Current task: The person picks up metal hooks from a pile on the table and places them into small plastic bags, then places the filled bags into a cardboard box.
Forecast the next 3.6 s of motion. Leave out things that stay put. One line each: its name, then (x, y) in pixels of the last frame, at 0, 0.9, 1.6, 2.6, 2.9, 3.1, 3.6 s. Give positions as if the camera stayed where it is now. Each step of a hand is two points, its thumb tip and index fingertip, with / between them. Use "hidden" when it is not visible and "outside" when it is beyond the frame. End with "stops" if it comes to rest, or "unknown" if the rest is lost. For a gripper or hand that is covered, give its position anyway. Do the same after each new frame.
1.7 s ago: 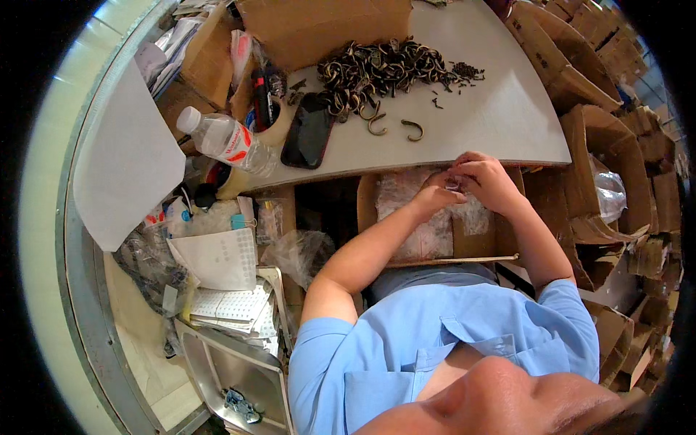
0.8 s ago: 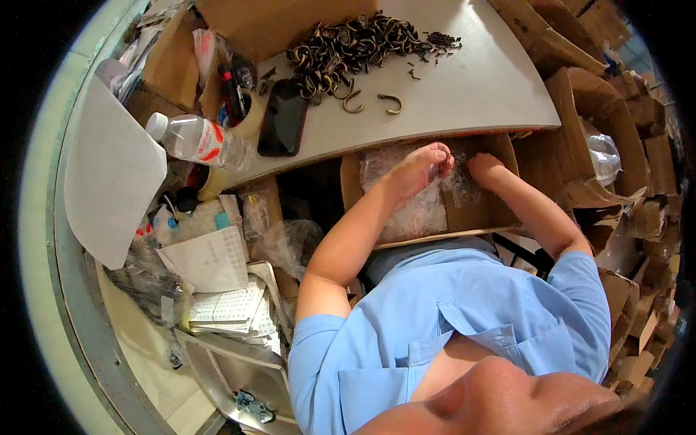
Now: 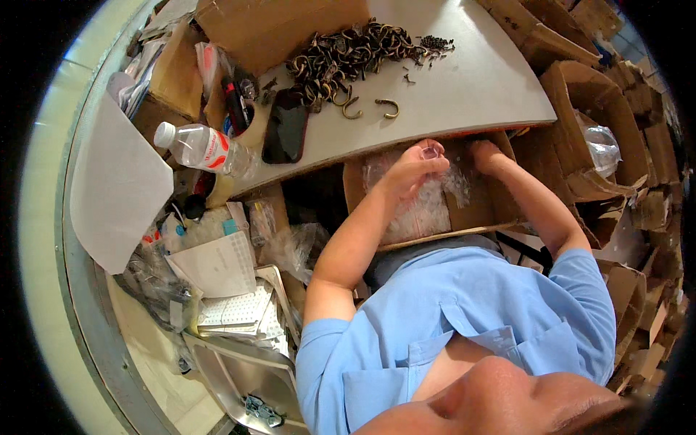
small clear plastic bag: (431, 156) (436, 165) (442, 168) (434, 163) (436, 159) (436, 162) (439, 171)
bronze metal hook: (388, 107) (388, 107) (388, 107) (362, 103) (414, 126) (438, 154) hidden
bronze metal hook: (350, 110) (350, 110) (350, 110) (353, 112) (411, 131) (433, 157) hidden
left hand: (444, 162)/(442, 152) (453, 179)/(444, 166) (453, 182)/(451, 170) (451, 176)/(447, 156) (447, 172)/(446, 154) (447, 171)/(445, 154) (444, 183)/(452, 163)
right hand: (478, 163)/(474, 157) (476, 187)/(470, 175) (410, 116)/(404, 107) (362, 105)/(361, 97) (420, 123)/(419, 114) (449, 151)/(450, 142) (454, 177)/(445, 169)

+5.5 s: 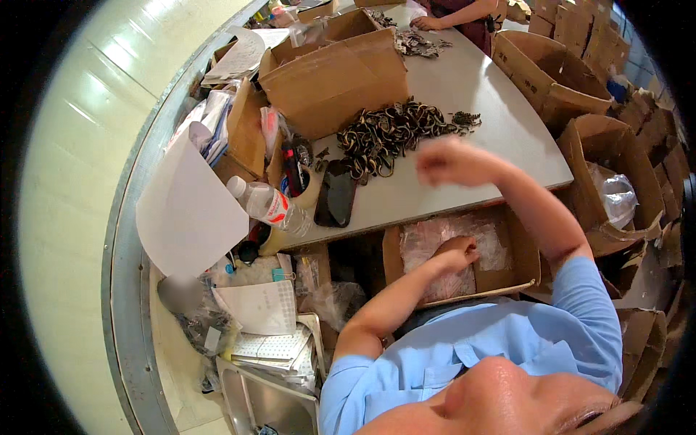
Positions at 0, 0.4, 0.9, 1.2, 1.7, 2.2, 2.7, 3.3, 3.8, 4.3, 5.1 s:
small clear plastic bag: hidden (474, 254) (471, 239) (474, 229) (467, 227) (464, 232) (470, 233) (469, 237) (467, 238) (476, 239) (459, 223)
left hand: (474, 255)/(472, 247) (476, 263)/(473, 250) (480, 245)/(479, 231) (470, 235)/(470, 234) (463, 227)/(463, 231) (462, 229)/(462, 230) (464, 230)/(470, 228) (466, 240)/(465, 243) (464, 214)/(470, 231) (491, 252)/(481, 224) (474, 234)/(472, 219)
right hand: (429, 180)/(427, 177) (488, 264)/(481, 258) (482, 247)/(478, 241) (485, 222)/(485, 217) (476, 232)/(477, 213) (473, 233)/(475, 222) (475, 233)/(481, 219) (480, 238)/(474, 232) (481, 254)/(473, 246) (498, 241)/(482, 243) (457, 209)/(452, 205)

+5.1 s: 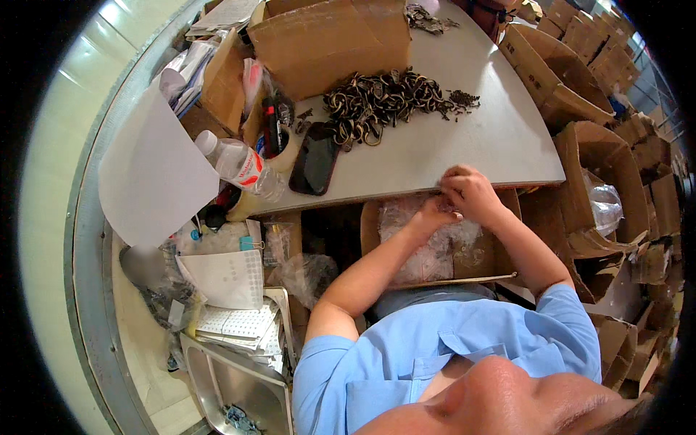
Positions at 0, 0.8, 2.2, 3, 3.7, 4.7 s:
small clear plastic bag: (447, 204) (455, 214) (451, 221) (456, 217) (461, 167) hidden
bronze metal hook: hidden (406, 150) (435, 157) stops
pair of bronze metal hooks: hidden (416, 152) (452, 219) (456, 218) (459, 174) hidden
left hand: (462, 218)/(461, 202) (461, 223)/(459, 210) (462, 229)/(462, 201) (456, 205)/(453, 208) (461, 215)/(459, 220) (448, 230)/(447, 217)
right hand: (448, 190)/(443, 185) (424, 167)/(423, 158) (460, 229)/(453, 219) (461, 210)/(464, 204) (469, 145)/(477, 154) (470, 217)/(469, 210)

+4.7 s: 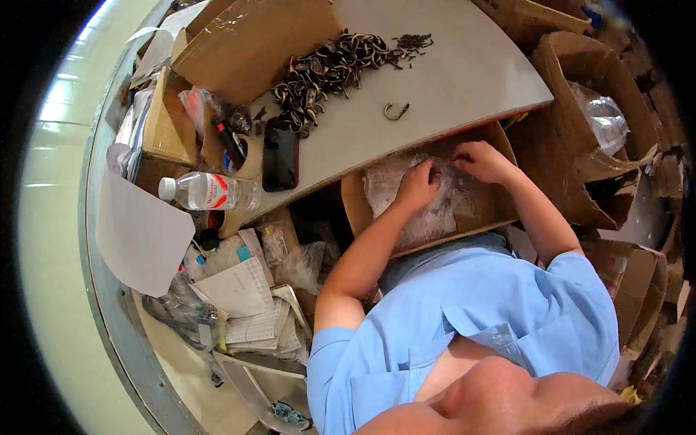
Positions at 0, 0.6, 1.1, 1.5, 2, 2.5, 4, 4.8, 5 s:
small clear plastic bag: (444, 170) (444, 177) (431, 164) (434, 156) (438, 154) (438, 159) (454, 175) stops
bunch of small dark screws: (413, 42) (413, 42) (413, 42) (413, 42) (413, 42) (413, 42) (413, 42) (427, 84) (424, 93)
left hand: (439, 182)/(435, 169) (441, 178)/(438, 171) (422, 151)/(424, 149) (427, 162)/(432, 164) (437, 162)/(439, 159) (437, 162)/(439, 169) (462, 190)/(454, 163) (463, 191)/(456, 176) (463, 193)/(456, 175)
right hand: (457, 164)/(454, 156) (454, 181)/(444, 158) (447, 164)/(448, 144) (450, 162)/(448, 146) (449, 163)/(451, 149) (448, 165)/(449, 155) (468, 170)/(450, 163) (416, 108)/(412, 73) (411, 115)/(407, 77)

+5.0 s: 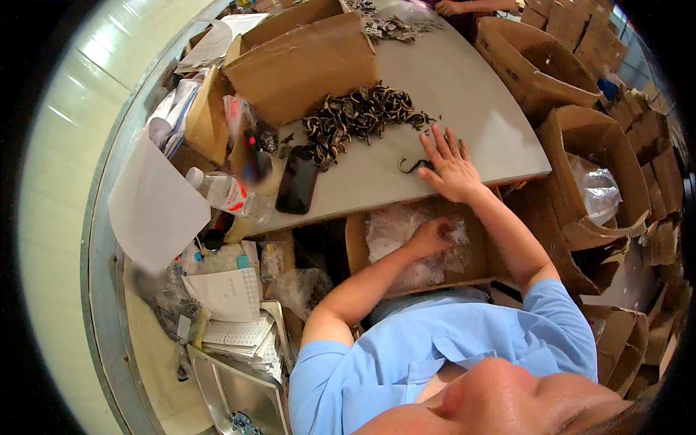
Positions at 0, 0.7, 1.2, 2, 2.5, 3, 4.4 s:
small clear plastic bag: (451, 232) (446, 231) (446, 231) (464, 213) (470, 204) (461, 224) (453, 229)
left hand: (456, 248)/(452, 232) (453, 245)/(450, 228) (450, 245)/(448, 228) (476, 223)/(472, 208) (478, 214)/(480, 199) (469, 234)/(466, 223) (463, 239)/(457, 227)
right hand: (422, 170)/(425, 135) (462, 164)/(458, 149) (467, 167)/(462, 153) (472, 168)/(469, 159) (477, 182)/(473, 175) (449, 170)/(445, 159) (420, 159)/(412, 150)

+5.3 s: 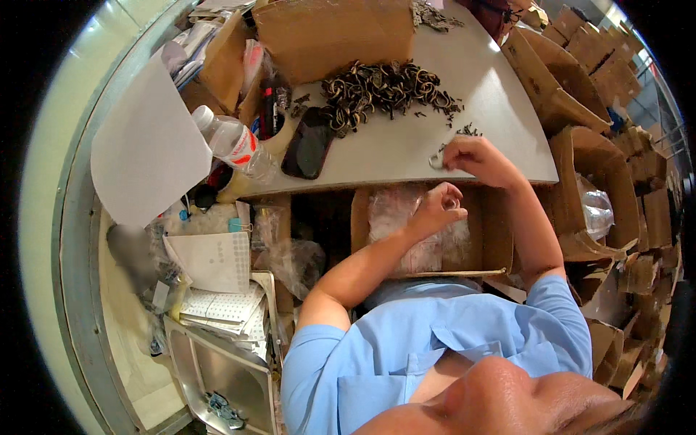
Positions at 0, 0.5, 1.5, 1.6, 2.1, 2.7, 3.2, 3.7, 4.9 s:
left hand: (466, 215)/(460, 200) (462, 223)/(462, 199) (452, 190)/(453, 196) (450, 188)/(452, 195) (446, 240)/(449, 226) (447, 235)/(444, 231) (457, 207)/(460, 209) (456, 207)/(451, 211) (453, 215)/(445, 218)
right hand: (455, 169)/(449, 163) (461, 221)/(456, 213) (470, 210)/(473, 208) (468, 208)/(472, 207) (431, 37)/(424, 43) (465, 215)/(463, 205) (464, 212)/(467, 204) (464, 214)/(468, 202) (467, 217)/(464, 210)

